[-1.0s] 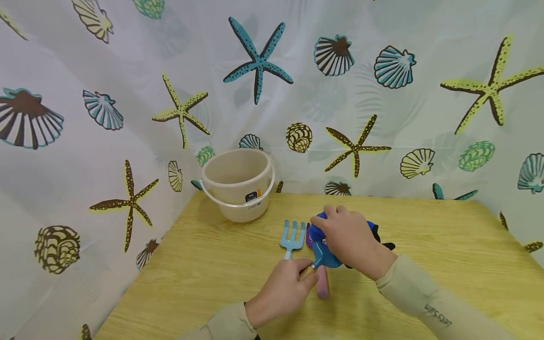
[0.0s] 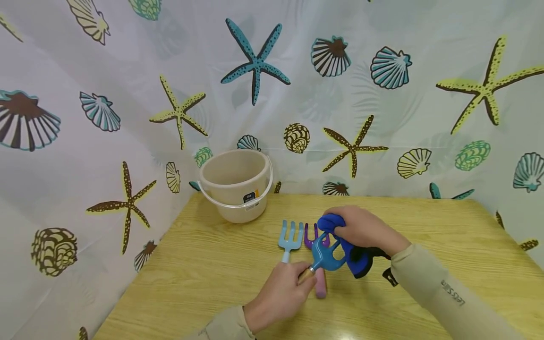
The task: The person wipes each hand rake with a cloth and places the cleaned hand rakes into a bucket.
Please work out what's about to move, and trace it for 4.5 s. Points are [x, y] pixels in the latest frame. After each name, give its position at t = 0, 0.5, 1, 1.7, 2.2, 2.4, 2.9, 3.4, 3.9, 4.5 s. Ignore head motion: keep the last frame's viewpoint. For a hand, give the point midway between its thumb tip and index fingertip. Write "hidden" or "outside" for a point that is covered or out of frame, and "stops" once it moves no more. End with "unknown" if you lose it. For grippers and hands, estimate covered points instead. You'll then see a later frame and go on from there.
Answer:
blue hand rake with wooden handle: [315, 265] [317, 267] [312, 258] [310, 258] [308, 250] [307, 248] [308, 250] [306, 245] [303, 242] [310, 254]
blue cloth with black trim: [350, 246] [362, 248] [333, 230] [325, 240] [334, 232] [331, 235] [343, 225] [329, 239] [319, 243] [348, 218]
left hand: [316, 273] [318, 273] [317, 260] [316, 262] [310, 258] [310, 255] [312, 254] [311, 257] stops
right hand: [327, 221] [337, 226] [327, 230] [322, 243] [327, 237] [323, 239] [336, 226] [320, 240] [315, 246] [343, 217]

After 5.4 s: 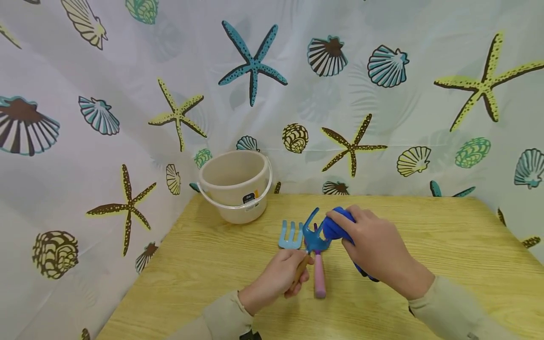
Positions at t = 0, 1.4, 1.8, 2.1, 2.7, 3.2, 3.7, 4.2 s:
blue cloth with black trim: [339, 225] [309, 239] [317, 230] [315, 244] [317, 241] [327, 235] [330, 232] [339, 212]
left hand: [311, 253] [308, 258] [316, 265] [311, 256] [308, 253] [308, 254] [306, 251] [302, 248]
right hand: [333, 222] [309, 240] [315, 228] [312, 239] [313, 240] [326, 235] [327, 229] [335, 212]

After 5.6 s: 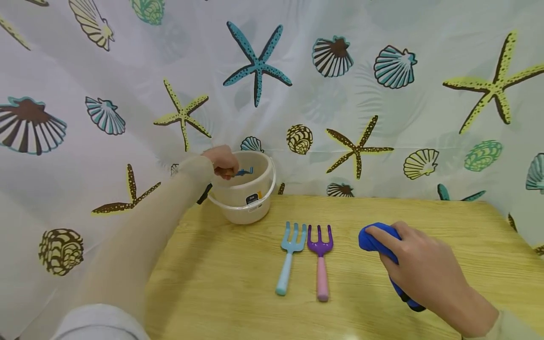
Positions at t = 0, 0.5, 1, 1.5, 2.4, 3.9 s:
blue hand rake with wooden handle: [238, 174] [235, 177] [231, 180] [227, 184] stops
blue cloth with black trim: [382, 242] [394, 247] [394, 247] [382, 244] [379, 251] [328, 246]
light blue hand rake: [289, 258] [289, 258] [289, 258] [289, 258] [286, 249] [307, 260]
left hand: [234, 171] [241, 184] [245, 177] [283, 235] [291, 255] [318, 264]
right hand: [369, 240] [381, 246] [381, 245] [367, 239] [362, 240] [322, 247]

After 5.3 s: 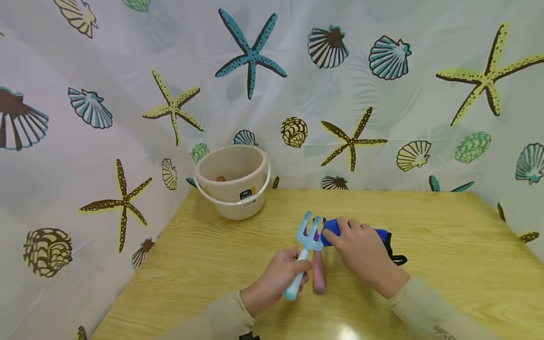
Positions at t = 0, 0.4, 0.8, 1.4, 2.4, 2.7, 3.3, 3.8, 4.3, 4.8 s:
blue cloth with black trim: [337, 231] [322, 244] [317, 231] [319, 241] [326, 238] [323, 238] [329, 220] [328, 220] [331, 213] [327, 233]
light blue hand rake: [303, 256] [304, 255] [312, 262] [312, 263] [314, 263] [315, 265] [314, 262] stops
left hand: [313, 258] [315, 257] [321, 266] [321, 269] [323, 268] [325, 272] [324, 271] [324, 262] stops
right hand: [328, 235] [318, 246] [311, 235] [315, 243] [315, 229] [316, 235] [317, 227] [321, 223] [319, 219] [320, 237]

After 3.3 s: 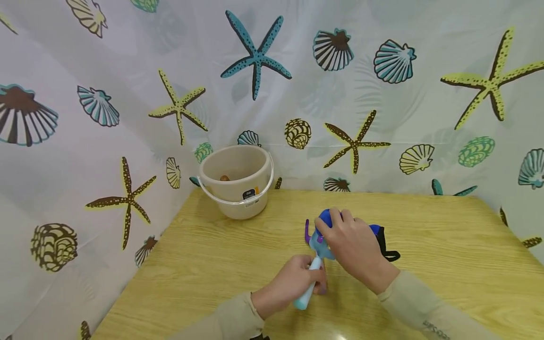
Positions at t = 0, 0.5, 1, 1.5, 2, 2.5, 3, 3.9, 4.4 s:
blue cloth with black trim: [332, 221] [330, 221] [334, 214] [329, 234] [341, 218] [330, 238] [332, 245] [329, 232] [329, 243]
left hand: [326, 271] [326, 263] [324, 259] [325, 260] [326, 261] [323, 257] [324, 258] [329, 265] [325, 263]
right hand: [320, 228] [323, 224] [321, 220] [322, 238] [332, 223] [322, 240] [324, 241] [322, 232] [322, 241]

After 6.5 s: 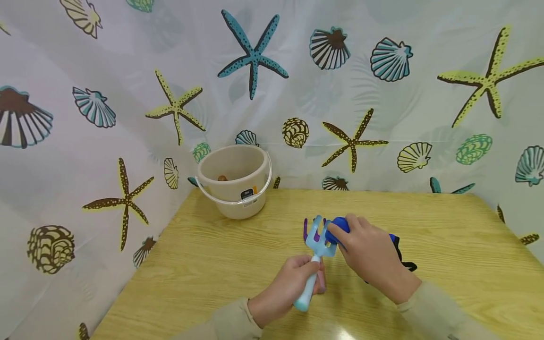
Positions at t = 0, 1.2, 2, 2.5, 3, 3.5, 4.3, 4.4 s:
blue cloth with black trim: [338, 230] [329, 224] [322, 228] [323, 228] [331, 253] [323, 247] [334, 239] [334, 238]
left hand: [323, 260] [325, 270] stops
right hand: [331, 232] [321, 226] [314, 233] [317, 232] [319, 253] [316, 245] [326, 242] [327, 238]

